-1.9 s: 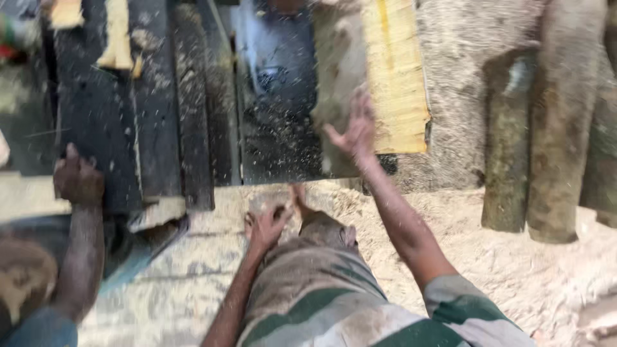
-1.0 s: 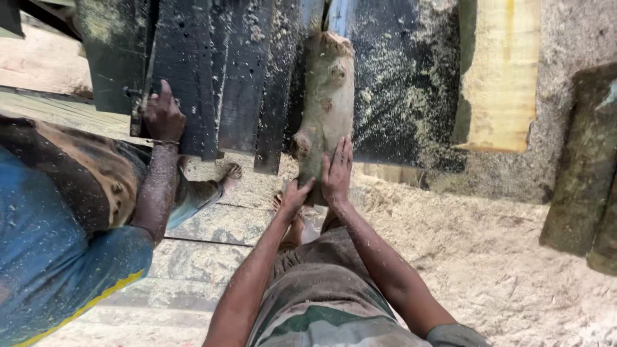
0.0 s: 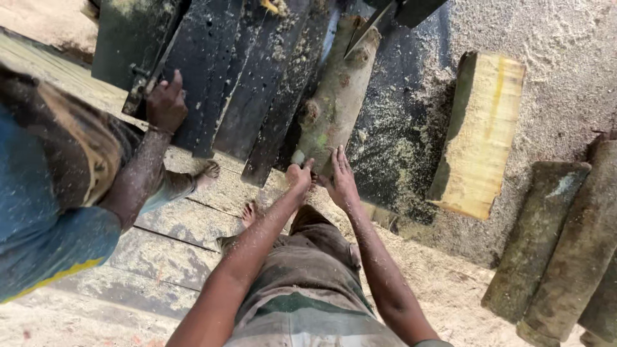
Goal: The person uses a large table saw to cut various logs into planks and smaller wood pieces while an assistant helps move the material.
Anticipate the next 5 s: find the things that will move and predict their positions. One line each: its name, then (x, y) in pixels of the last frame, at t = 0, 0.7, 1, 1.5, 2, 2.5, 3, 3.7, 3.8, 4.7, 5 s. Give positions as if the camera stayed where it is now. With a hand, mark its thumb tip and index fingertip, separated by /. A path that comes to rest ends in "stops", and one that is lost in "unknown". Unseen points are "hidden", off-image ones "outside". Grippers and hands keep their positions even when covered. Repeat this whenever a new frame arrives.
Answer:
short knotty log: (337, 94) (348, 35) (362, 46) (386, 67) (311, 174) (312, 106) (336, 65) hidden hidden hidden hidden
split half log with yellow cut face: (479, 135) (479, 135) (479, 135) (479, 135) (479, 135) (479, 135) (479, 135) (435, 139) (430, 135) (316, 194) (315, 172)
left hand: (311, 156)/(308, 169) (331, 101)/(334, 111) (289, 187)/(290, 190) (273, 222)/(274, 221) (272, 239)/(274, 246) (283, 176)/(283, 184) (316, 103)/(314, 121) (445, 227)/(414, 185) (428, 223)/(400, 199) (276, 228)/(258, 218) (286, 213)/(268, 195)
right hand: (320, 181)/(337, 148) (362, 82)/(362, 48) (359, 83)/(376, 62) (369, 126)/(395, 111) (285, 196)/(325, 187) (306, 128)/(327, 114) (438, 194)/(437, 185) (459, 160)/(467, 154) (438, 162)/(471, 159) (311, 250)/(339, 228) (304, 220)/(337, 208)

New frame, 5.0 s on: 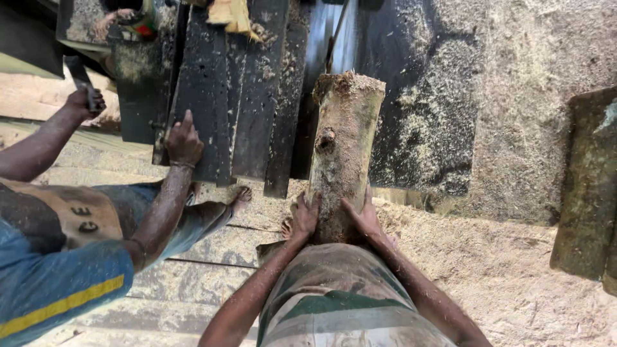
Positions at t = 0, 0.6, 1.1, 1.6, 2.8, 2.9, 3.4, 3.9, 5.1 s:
split half log with yellow cut face: (344, 156) (361, 96) (369, 52) (364, 53) (360, 8) (359, 5) outside outside (347, 147)
left hand: (324, 198)/(305, 188) (347, 139)/(318, 128) (352, 82)/(324, 77) (330, 127)/(328, 92) (339, 116)/(330, 97) (340, 145)/(332, 135) (315, 173)/(309, 168) (314, 203)/(310, 199) (306, 232)/(304, 210)
right hand: (343, 200)/(373, 184) (354, 137)/(385, 128) (358, 114)/(371, 78) (365, 92)/(388, 80) (375, 30)/(401, 13) (377, 21)/(403, 5) outside (475, 141)/(515, 154) (330, 176)/(368, 158)

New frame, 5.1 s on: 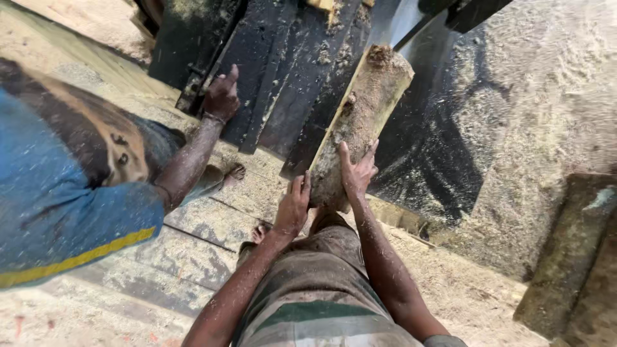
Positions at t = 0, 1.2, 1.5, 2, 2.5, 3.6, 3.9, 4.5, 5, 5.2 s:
split half log with yellow cut face: (360, 125) (374, 35) (388, 9) (384, 7) outside (332, 149) (319, 117) (328, 81) (346, 66) (350, 51)
left hand: (298, 198)/(303, 174) (321, 92)/(329, 69) (354, 46)/(356, 24) (277, 106)/(259, 85) (260, 111)/(236, 92) (271, 165)/(247, 174) (267, 193)/(252, 175) (289, 148)/(295, 127) (300, 128)/(308, 110) (313, 95)/(322, 75)
right hand: (340, 146)/(379, 140) (382, 77)/(384, 74) (399, 41)/(400, 39) (418, 19)/(415, 21) (419, 115)/(424, 108) (309, 161)/(354, 149) (296, 129)/(339, 116) (305, 83)/(345, 84) (314, 103)/(341, 109) (327, 69)/(354, 81)

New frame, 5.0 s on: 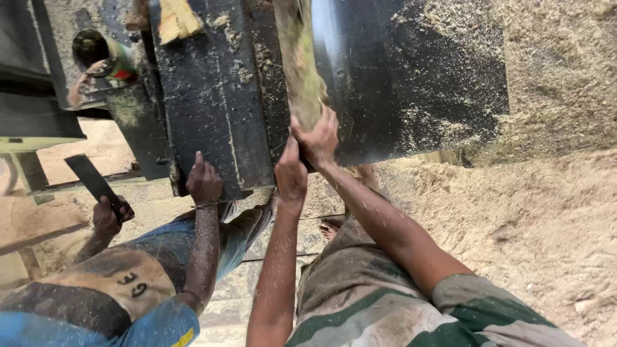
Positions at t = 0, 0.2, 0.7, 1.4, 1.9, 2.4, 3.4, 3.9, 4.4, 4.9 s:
split half log with yellow cut face: (301, 63) (298, 43) (294, 37) hidden hidden hidden hidden hidden hidden hidden
long curved log: hidden hidden hidden outside outside outside (574, 62) (507, 68) (405, 89) (398, 101)
left hand: (293, 148)/(290, 128) (286, 113)/(283, 90) (278, 63)/(267, 42) (347, 228)/(343, 219) (329, 251)/(323, 249) (362, 247)/(351, 242) (403, 205)/(392, 195) (474, 167)/(453, 169) (369, 182)/(364, 189) (371, 198)/(344, 186)
right hand: (292, 119)/(323, 102) (284, 81)/(319, 68) (382, 139)/(390, 112) (535, 139)/(575, 140) outside/(614, 209) outside (477, 168)/(518, 154) (495, 183)/(497, 165) (446, 219)/(449, 215) (452, 218)/(455, 217)

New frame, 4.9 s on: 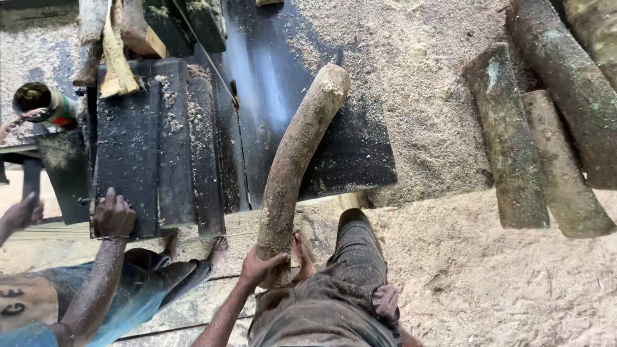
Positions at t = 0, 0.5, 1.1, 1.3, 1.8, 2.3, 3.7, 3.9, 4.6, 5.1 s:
long curved log: (291, 169) (287, 168) (277, 180) (273, 187) (266, 205) (275, 167) (258, 101) (256, 98) (251, 45) (277, 59)
left hand: (282, 256)/(263, 245) (295, 260)/(274, 248) (333, 252)/(321, 244) (329, 265)/(325, 257) (323, 300)/(322, 291) (320, 255)/(318, 247) (296, 150)/(271, 161) (303, 159)/(276, 166) (273, 98)/(261, 117) (285, 219)/(284, 220)
right hand: (364, 272)/(371, 272) (373, 269)/(382, 259) (302, 248)/(317, 206) (304, 256)/(322, 214) (297, 293)/(314, 248) (295, 247)/(315, 205) (272, 130)/(292, 115) (293, 133)/(299, 130) (283, 56)/(287, 67) (353, 127)/(375, 104)

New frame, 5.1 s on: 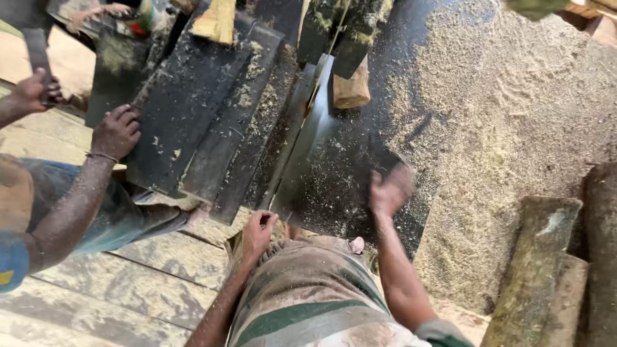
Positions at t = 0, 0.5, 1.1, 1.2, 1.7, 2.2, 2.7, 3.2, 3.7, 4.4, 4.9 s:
long curved log: (352, 77) (332, 157) (289, 261) (285, 268) (278, 218) (302, 168) (311, 139) (310, 120) (315, 105) (343, 112) (315, 173)
left hand: (277, 214)/(274, 213) (304, 245)/(288, 225) outside/(257, 335) outside/(250, 332) (258, 323)/(236, 282) (285, 264)/(263, 229) (301, 203)/(276, 175) (282, 183)/(273, 176) (287, 138)/(279, 138) (207, 276)/(214, 272) (201, 310)/(205, 303)
right hand: (378, 171)/(406, 164) (347, 211)/(365, 200) (272, 329)/(297, 310) (268, 335)/(291, 315) (263, 286)/(284, 270) (291, 228)/(308, 217) (308, 168)/(320, 164) (296, 187)/(311, 177) (321, 135)/(332, 126) (333, 173)/(348, 162) (314, 198)/(344, 186)

